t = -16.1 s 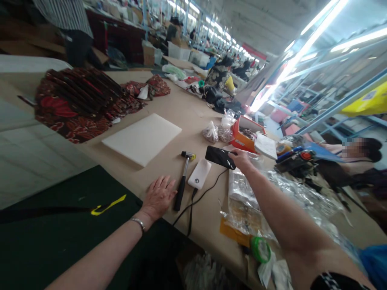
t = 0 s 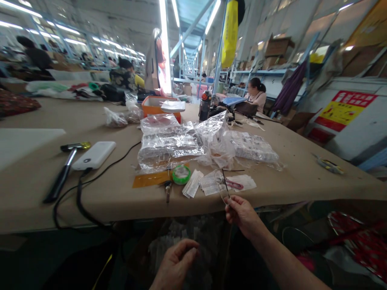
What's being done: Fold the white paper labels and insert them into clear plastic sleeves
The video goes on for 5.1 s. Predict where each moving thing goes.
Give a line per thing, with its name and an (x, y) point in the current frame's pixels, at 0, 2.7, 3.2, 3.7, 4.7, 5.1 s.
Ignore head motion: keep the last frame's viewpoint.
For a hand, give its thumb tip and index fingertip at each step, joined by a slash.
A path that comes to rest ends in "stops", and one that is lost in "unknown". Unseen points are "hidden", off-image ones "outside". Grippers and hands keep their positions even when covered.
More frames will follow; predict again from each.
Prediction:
white paper label: hidden hidden hidden hidden (195, 200) (196, 216)

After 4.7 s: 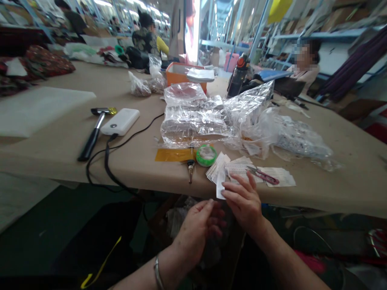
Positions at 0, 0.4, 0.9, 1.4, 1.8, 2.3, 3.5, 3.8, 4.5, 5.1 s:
pink thread snips: (264, 176) (264, 176) (264, 176) (264, 176) (264, 176) (262, 172) (305, 179) stops
white paper label: (221, 185) (219, 202) (222, 209) (229, 212) (231, 218) (229, 218) (227, 222) (230, 222) (230, 230) (227, 238)
white paper label: hidden hidden (242, 182) (248, 187) (234, 214) hidden hidden hidden hidden hidden
white paper label: hidden hidden hidden hidden hidden hidden (282, 184) (282, 184) (232, 226) hidden
left hand: (216, 201)/(221, 206) (227, 198)/(227, 199) (227, 203)/(229, 205) (232, 203)/(236, 207) (240, 209)/(242, 209) (234, 207)/(236, 214) (236, 212)/(235, 217) (238, 210)/(240, 217) (239, 219)/(239, 223) (231, 222)/(237, 228)
right hand: (226, 194)/(220, 196) (242, 198)/(238, 185) (245, 187)/(242, 188) (252, 195)/(246, 194) (237, 227)/(229, 231) (266, 176)/(264, 169) (286, 192)/(278, 186) (283, 190)/(275, 186) (235, 240)/(227, 241) (243, 226)/(239, 215)

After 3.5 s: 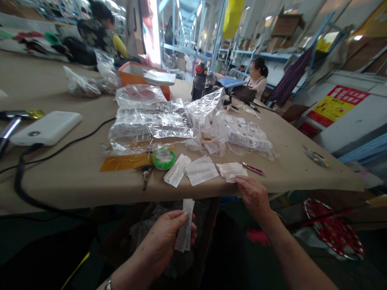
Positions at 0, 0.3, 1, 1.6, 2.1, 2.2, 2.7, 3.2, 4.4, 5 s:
white paper label: (185, 225) (188, 223) (184, 232) (182, 240) (172, 262) (166, 264) (161, 285) outside (148, 281) (144, 214)
white paper label: (235, 178) (232, 178) (187, 227) hidden hidden hidden hidden hidden hidden hidden
left hand: (193, 213)/(193, 218) (195, 210)/(198, 216) (192, 219)/(193, 222) (186, 223)/(191, 228) (180, 252)/(184, 268) (176, 251)/(179, 271) (175, 270)/(179, 279) (169, 282)/outside (160, 261)/(161, 286) (139, 213)/(145, 213)
right hand: (239, 185)/(233, 180) (233, 183)/(227, 181) (191, 240)/(182, 244) (198, 224)/(196, 214) (177, 234)/(180, 240) (174, 240)/(175, 235) (168, 276)/(162, 266) (170, 276)/(161, 250) (155, 251)/(160, 257) (149, 211)/(149, 214)

